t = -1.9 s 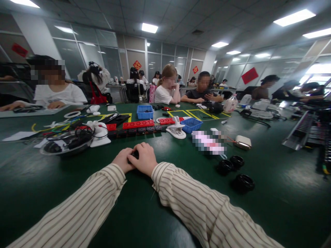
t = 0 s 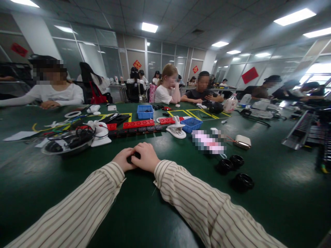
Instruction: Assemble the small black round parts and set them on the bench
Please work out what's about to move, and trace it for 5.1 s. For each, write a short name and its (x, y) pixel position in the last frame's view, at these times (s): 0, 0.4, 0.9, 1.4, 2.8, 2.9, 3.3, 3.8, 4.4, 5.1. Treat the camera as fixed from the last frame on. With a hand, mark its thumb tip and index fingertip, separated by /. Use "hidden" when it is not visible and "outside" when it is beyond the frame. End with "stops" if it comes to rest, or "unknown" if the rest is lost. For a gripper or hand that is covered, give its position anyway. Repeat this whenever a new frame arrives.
small black round plastic part: (134, 157) (134, 155) (134, 159) (137, 155) (134, 158) (135, 157) (135, 156) (135, 156) (135, 160) (136, 164)
right hand: (131, 158)/(133, 156) (128, 156)/(134, 151) (132, 161)/(131, 161) (129, 155)/(138, 153) (131, 159)/(131, 157) (129, 158)/(132, 155) (130, 158)/(134, 155) (131, 155)/(134, 149) (134, 159)/(133, 159) (137, 163)/(134, 161)

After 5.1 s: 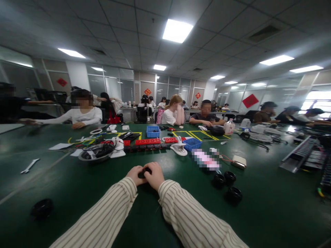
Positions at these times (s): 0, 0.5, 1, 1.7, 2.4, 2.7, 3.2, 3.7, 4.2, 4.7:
right hand: (146, 171)/(144, 170) (143, 168)/(146, 165) (145, 165)/(142, 164) (144, 170)/(142, 168) (143, 166)/(145, 166) (143, 167)/(142, 166) (141, 167)/(147, 166) (142, 169)/(142, 164) (144, 163)/(149, 162) (149, 166)/(144, 165)

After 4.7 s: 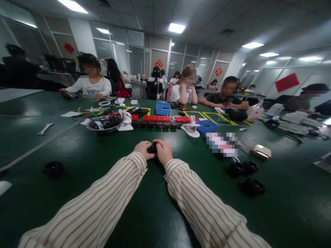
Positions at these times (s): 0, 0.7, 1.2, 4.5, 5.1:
left hand: (155, 154)/(153, 148) (153, 155)/(153, 148) (157, 159)/(146, 138) (162, 170)/(174, 140) (143, 137)/(137, 131)
right hand: (158, 143)/(153, 142) (153, 147)/(152, 143) (164, 142)/(172, 138) (149, 149)/(140, 135) (167, 145)/(167, 141)

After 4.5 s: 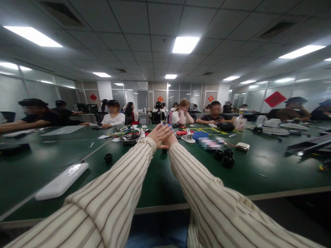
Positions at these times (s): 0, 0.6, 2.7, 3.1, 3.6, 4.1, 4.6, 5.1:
left hand: (168, 147)/(173, 131) (156, 140)/(151, 139) (160, 152)/(161, 151) unknown
right hand: (161, 138)/(156, 131) (171, 143)/(171, 143) (161, 145)/(162, 143) (161, 145)/(161, 140) (162, 145)/(163, 142) (161, 142)/(165, 140) (162, 142)/(162, 139) (162, 143)/(163, 142)

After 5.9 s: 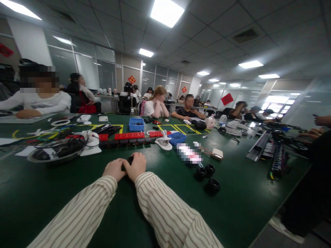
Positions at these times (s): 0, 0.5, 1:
right hand: (125, 160)/(132, 156) (127, 162)/(125, 156) (125, 161)/(130, 157)

